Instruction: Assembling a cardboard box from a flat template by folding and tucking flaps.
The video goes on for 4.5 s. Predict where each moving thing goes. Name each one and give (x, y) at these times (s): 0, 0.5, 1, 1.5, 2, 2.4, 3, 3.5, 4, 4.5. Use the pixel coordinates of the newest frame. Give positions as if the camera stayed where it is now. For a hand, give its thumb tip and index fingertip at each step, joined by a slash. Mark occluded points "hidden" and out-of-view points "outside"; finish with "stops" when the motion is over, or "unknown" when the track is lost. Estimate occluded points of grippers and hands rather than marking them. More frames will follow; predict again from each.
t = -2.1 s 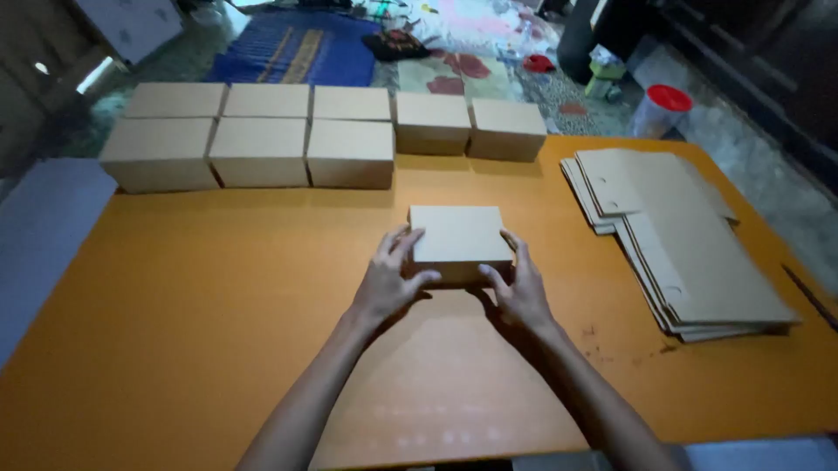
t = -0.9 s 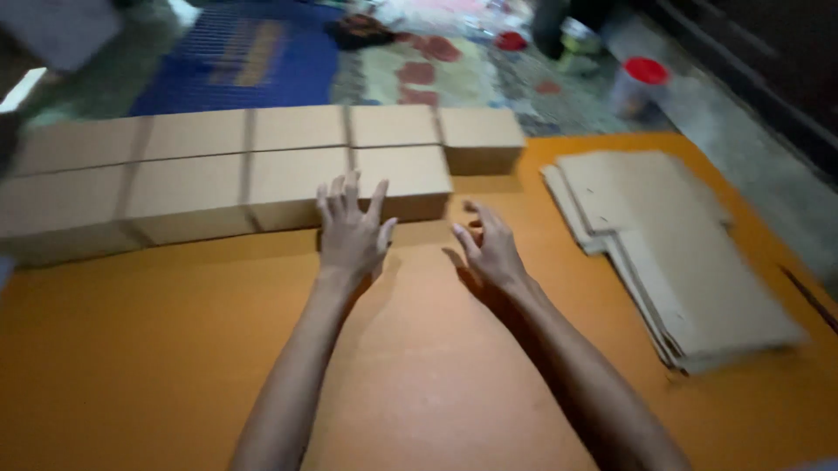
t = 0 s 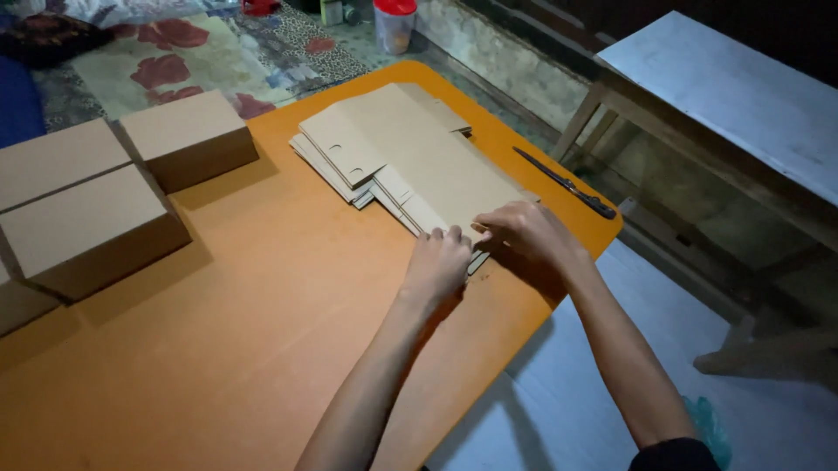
flat die-cut cardboard box template: (426, 160) (456, 168) (468, 169) (459, 164) (452, 163) (451, 163) (460, 159) (483, 212) (519, 296) (566, 257)
left hand: (461, 279)/(459, 253) (495, 251)/(489, 260) (511, 241)/(502, 241) (515, 278)/(520, 259) (499, 275)/(511, 258) (494, 269)/(505, 252) (502, 266)/(489, 241) (498, 224)/(491, 199) (478, 202)/(470, 172) (393, 235)/(395, 225)
right hand: (489, 240)/(475, 224) (517, 242)/(511, 236) (527, 230)/(526, 211) (533, 209)/(519, 203) (533, 223)/(517, 205) (536, 216)/(518, 203) (548, 213)/(527, 182) (556, 324)/(534, 290) (648, 411)/(615, 384) (725, 360)/(732, 371)

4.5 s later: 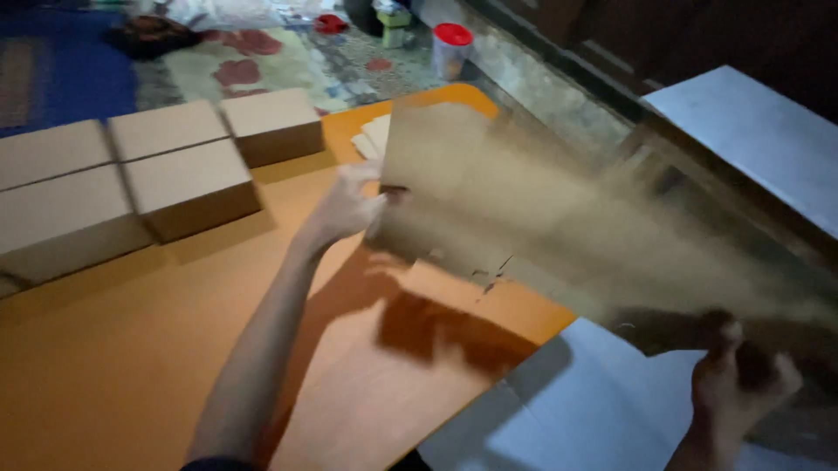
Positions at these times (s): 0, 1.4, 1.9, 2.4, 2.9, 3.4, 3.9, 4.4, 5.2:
flat die-cut cardboard box template: (557, 229) (175, 395) (184, 388) (191, 384) (176, 391) (239, 352) (255, 359) (239, 362) (240, 361)
left hand: (408, 195)/(410, 188) (294, 280)/(301, 243) (298, 295)/(315, 269) (288, 283)/(295, 241) (264, 272)/(263, 240) (258, 314)/(249, 283) (315, 349)/(292, 297) (243, 300)/(217, 269) (261, 301)/(267, 280)
right hand: (690, 326)/(695, 336) (350, 376)/(332, 302) (305, 367)/(314, 321) (298, 320)/(304, 279) (318, 377)/(327, 327) (374, 305)/(369, 282) (365, 269)/(343, 257) (256, 343)/(272, 298) (271, 363)/(287, 313)

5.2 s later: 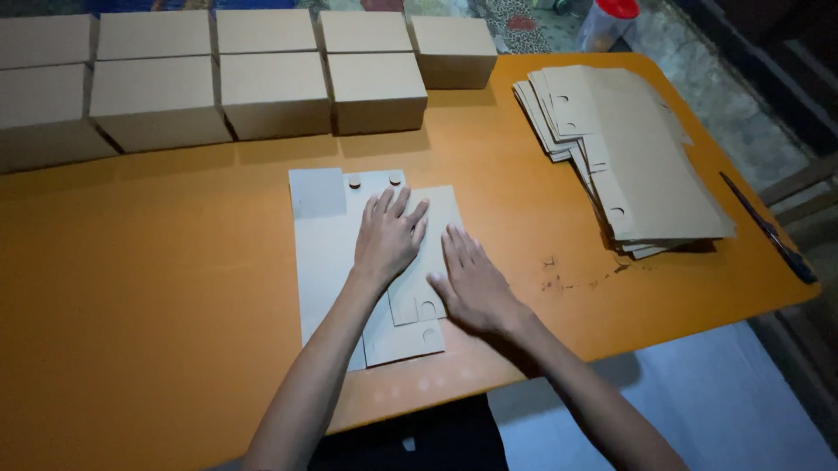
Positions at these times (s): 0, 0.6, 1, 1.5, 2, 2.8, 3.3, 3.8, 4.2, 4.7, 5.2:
flat die-cut cardboard box template: (397, 264) (394, 265) (408, 263) (413, 260) (405, 325) (365, 304) (350, 300) (349, 292) (346, 296) (343, 298) (355, 294)
left hand: (426, 219)/(430, 203) (362, 194)/(373, 173) (416, 218)/(419, 214) (425, 234)/(391, 216) (455, 277)/(435, 259) (434, 274)/(417, 229) (399, 209)/(400, 199) (389, 224)/(405, 206) (376, 226)/(392, 195) (384, 226)/(379, 189) (358, 242)/(375, 188)
right hand: (428, 272)/(443, 236) (380, 313)/(399, 234) (513, 264)/(503, 214) (538, 297)/(520, 267) outside/(438, 465) (449, 298)/(483, 255) (400, 322)/(415, 269) (396, 278)/(409, 237) (384, 270)/(396, 219) (418, 355)/(428, 301) (424, 284)/(422, 252)

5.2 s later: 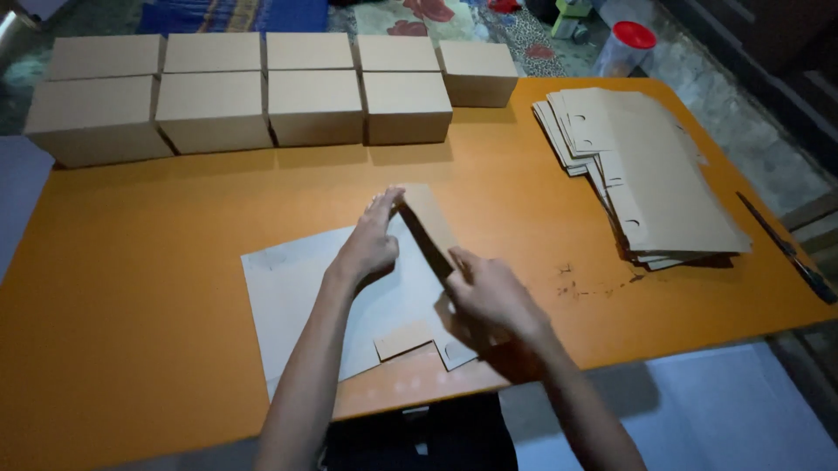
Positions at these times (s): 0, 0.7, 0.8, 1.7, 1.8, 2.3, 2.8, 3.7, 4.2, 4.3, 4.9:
flat die-cut cardboard box template: (380, 288) (467, 261) (467, 262) (412, 276) (415, 276) (417, 273) (418, 272) (441, 220) (411, 261) (408, 261) (386, 260)
left hand: (384, 240)/(402, 192) (448, 258)/(445, 228) (450, 256)/(446, 226) (427, 239)/(431, 220) (427, 240)/(432, 221) (416, 234)/(417, 213) (352, 215)/(364, 205) (431, 265)/(433, 225) (390, 289)/(386, 269) (389, 279)/(381, 271) (456, 235)/(439, 233)
right hand: (445, 280)/(444, 252) (581, 250)/(577, 232) (589, 218)/(554, 211) (423, 260)/(430, 227) (422, 259)/(430, 225) (425, 236)/(421, 206) (380, 385)/(369, 331) (579, 198)/(577, 200) (535, 293)/(527, 265) (531, 284)/(522, 267) (497, 302)/(490, 303)

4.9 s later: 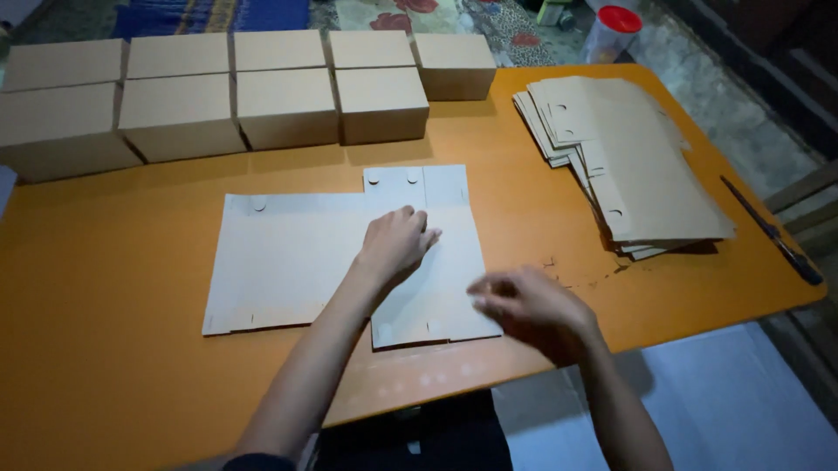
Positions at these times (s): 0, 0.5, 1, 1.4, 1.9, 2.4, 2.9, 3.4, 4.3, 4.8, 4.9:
flat die-cut cardboard box template: (364, 262) (369, 261) (366, 260) (365, 261) (365, 260) (367, 261) (360, 254) (384, 261) (381, 256) stops
left hand: (435, 234)/(418, 232) (429, 215)/(416, 176) (449, 230)/(451, 208) (447, 232)/(449, 205) (447, 229)/(450, 207) (399, 204)/(403, 183) (405, 200)/(365, 160) (406, 232)/(417, 209) (411, 225)/(415, 202) (370, 222)/(364, 183) (372, 224)/(365, 184)
right hand: (477, 300)/(470, 302) (477, 169)/(478, 162) (454, 233)/(446, 208) (450, 239)/(448, 208) (446, 256)/(446, 208) (453, 190)/(472, 176) (436, 203)/(442, 188) (452, 187)/(452, 173) (411, 253)/(414, 197) (428, 187)/(441, 166) (425, 199)/(447, 149)

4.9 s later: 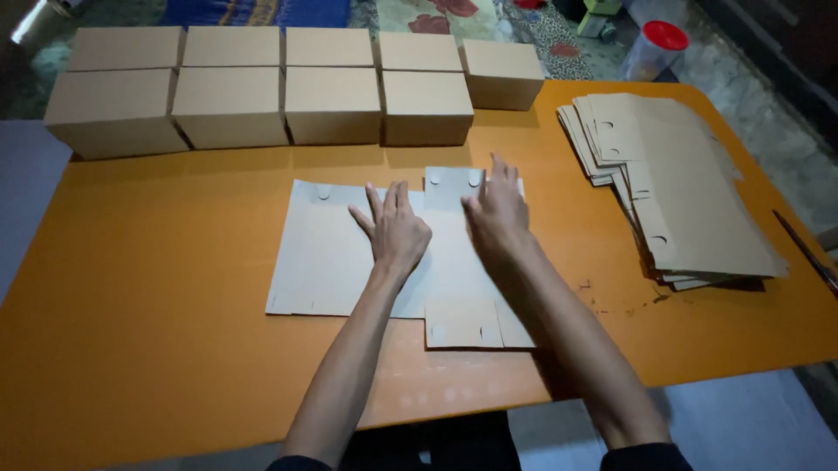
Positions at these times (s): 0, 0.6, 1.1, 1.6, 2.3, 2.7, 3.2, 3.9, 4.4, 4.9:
flat die-cut cardboard box template: (419, 256) (456, 259) (452, 259) (453, 259) (457, 257) (457, 256) (457, 258) (461, 263) stops
left hand: (409, 227)/(405, 186) (434, 240)/(441, 224) (433, 240)/(435, 214) (379, 223)/(375, 184) (373, 239)/(384, 220) (369, 230)/(378, 207) (365, 229)/(374, 213) (341, 230)/(342, 224) (353, 234)/(342, 211) (353, 235)/(345, 216)
right hand: (464, 206)/(492, 158) (468, 220)/(456, 188) (441, 238)/(443, 211) (439, 223)/(438, 214) (403, 214)/(401, 198) (379, 237)/(376, 211) (383, 237)/(380, 211) (374, 199)/(373, 191) (355, 236)/(344, 209) (357, 237)/(342, 207)

